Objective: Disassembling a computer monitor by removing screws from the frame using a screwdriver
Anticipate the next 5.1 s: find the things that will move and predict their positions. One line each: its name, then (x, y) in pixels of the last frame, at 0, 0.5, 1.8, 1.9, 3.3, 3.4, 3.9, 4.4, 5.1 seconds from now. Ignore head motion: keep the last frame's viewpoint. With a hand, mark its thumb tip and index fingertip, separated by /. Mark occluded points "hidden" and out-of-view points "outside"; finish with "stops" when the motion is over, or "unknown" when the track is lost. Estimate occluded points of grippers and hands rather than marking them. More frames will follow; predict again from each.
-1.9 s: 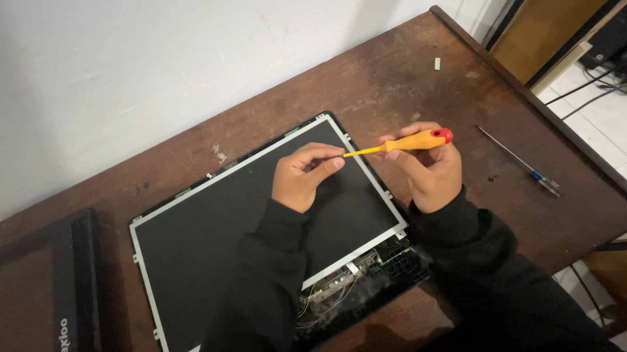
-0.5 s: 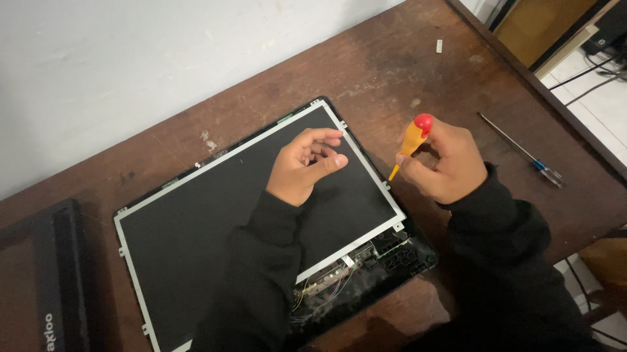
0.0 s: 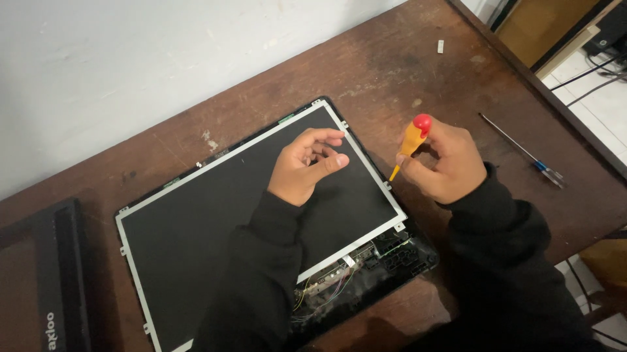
yellow screwdriver with red cap: (412, 140) (408, 147) (395, 155) (397, 158) (393, 153) (397, 158) (398, 157) (400, 152) (398, 152)
left hand: (348, 160)/(342, 136) (378, 180)/(368, 163) (392, 177)/(388, 184) (397, 179)/(397, 174) (397, 172)/(396, 170) (397, 174)/(399, 174) (392, 179)/(385, 168) (391, 174)/(390, 170) (391, 173)/(389, 172)
right hand: (398, 157)/(404, 148) (391, 164)/(399, 160) (388, 174)/(398, 166) stops

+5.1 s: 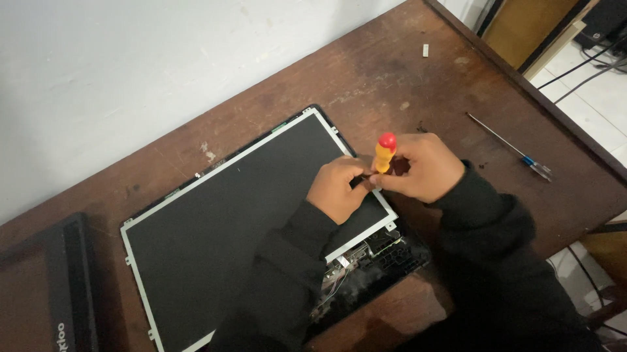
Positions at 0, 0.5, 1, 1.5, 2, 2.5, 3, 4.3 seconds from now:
yellow screwdriver with red cap: (384, 154) (384, 161) (385, 152) (388, 156) (377, 161) (383, 155) (380, 155) (520, 105)
left hand: (379, 175)/(377, 175) (386, 190)/(383, 177) (380, 176)/(375, 172) (384, 179)/(371, 185) (382, 176)/(383, 176) (371, 178)/(362, 197) (387, 180)/(383, 179) (372, 174)/(380, 167)
right hand: (374, 178)/(382, 167) (374, 180)/(381, 171) (375, 178)/(384, 167) (381, 176)/(387, 165) (375, 179)/(387, 172) (376, 174)/(375, 106) (363, 160)/(358, 142) (497, 104)/(512, 73)

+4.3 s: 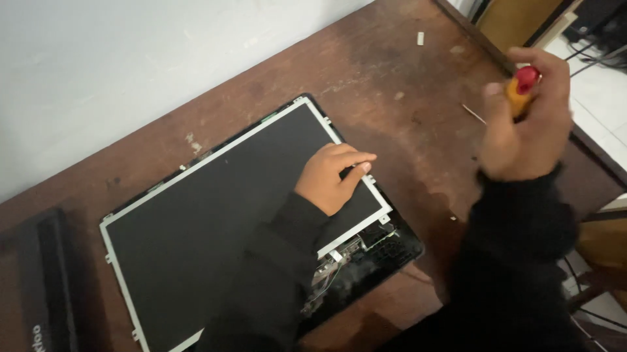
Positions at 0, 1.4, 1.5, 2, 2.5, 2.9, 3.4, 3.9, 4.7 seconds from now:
yellow screwdriver with red cap: (520, 92) (521, 171) (499, 175) (308, 234) (133, 341) (143, 331) (115, 348) (126, 341) (145, 322)
opened monitor with LCD panel: (248, 223) (245, 225) (246, 229) (201, 254) stops
left hand: (367, 165)/(375, 157) (375, 176)/(372, 178) (374, 181)/(368, 182) (257, 247)/(255, 223) outside (97, 342)/(87, 346) (116, 328)/(99, 335) (121, 332)/(99, 337) (119, 335)/(102, 337)
right hand: (496, 92)/(513, 58) (506, 166)/(507, 182) (484, 167)/(485, 171) (273, 237)/(275, 230) outside (140, 319)/(137, 311) outside/(132, 326) outside/(144, 320) (135, 337)/(138, 312)

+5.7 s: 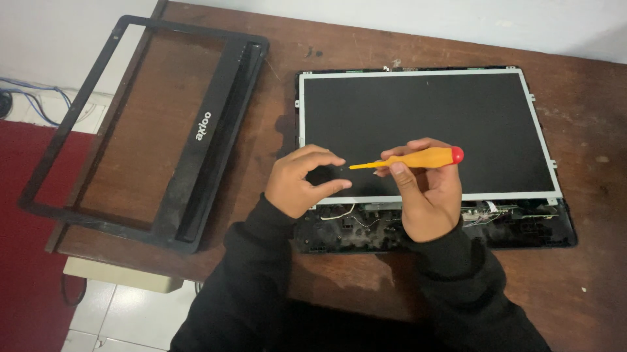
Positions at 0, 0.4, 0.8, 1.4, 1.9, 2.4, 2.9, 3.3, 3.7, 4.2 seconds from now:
yellow screwdriver with red cap: (415, 159) (411, 161) (406, 164) (387, 173) (386, 175) (346, 192) (346, 190) (335, 188) (320, 185) (317, 179)
tiny black screw: (347, 168) (346, 168) (344, 171) (339, 174) (331, 189) (304, 210) (304, 209) hidden hidden hidden
left hand: (350, 181)/(343, 161) (344, 171)/(342, 167) (342, 170)/(342, 167) (339, 171)/(340, 170) (314, 178)/(312, 155) (297, 184)/(294, 176) (296, 184)/(294, 178) (309, 207)/(303, 193) (313, 207)/(309, 204) (309, 200)/(308, 201)
right hand: (395, 165)/(412, 149) (390, 165)/(406, 148) (385, 169)/(400, 153) (371, 181)/(388, 149) (366, 183)/(388, 142) (331, 203)/(340, 161) (334, 200)/(341, 160) (326, 202)/(332, 167) (308, 202)/(317, 183) (301, 199)/(311, 194)

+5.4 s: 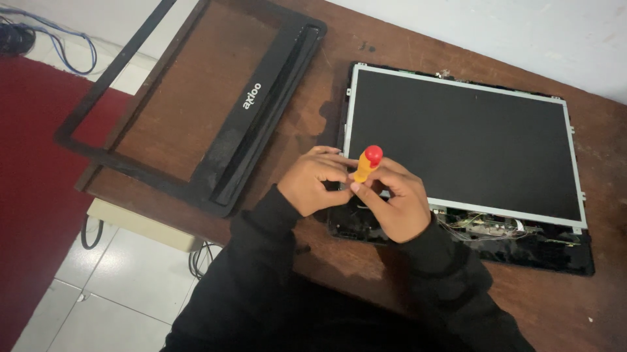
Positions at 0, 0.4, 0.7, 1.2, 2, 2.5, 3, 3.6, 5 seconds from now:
yellow screwdriver with red cap: (366, 165) (369, 171) (371, 176) (371, 177) (368, 172) (369, 177) (370, 173) (366, 170) (369, 168)
right hand: (352, 183)/(363, 185) (348, 185)/(364, 184) (348, 187)/(364, 182) (345, 189)/(354, 179) (350, 187)/(357, 186) (348, 188)/(363, 183) (347, 186)/(356, 177) (349, 187)/(358, 187) (346, 184)/(352, 178)

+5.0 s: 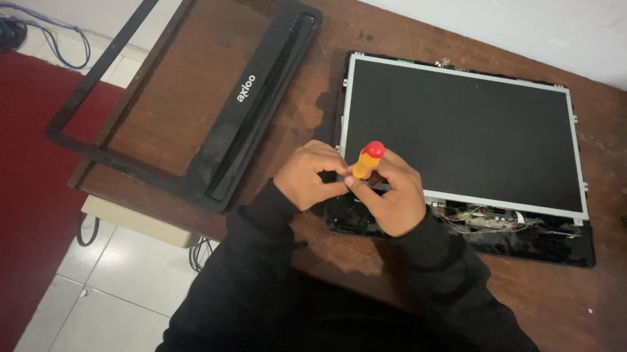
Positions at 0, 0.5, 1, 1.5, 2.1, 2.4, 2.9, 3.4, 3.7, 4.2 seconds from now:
right hand: (344, 178)/(350, 171) (351, 177)/(362, 179) (349, 177)/(364, 179) (344, 177)/(361, 177) (353, 172)/(362, 177) (349, 175)/(358, 177) (345, 179)/(361, 175) (350, 176)/(362, 186) (353, 175)/(359, 182) (351, 177)/(361, 178)

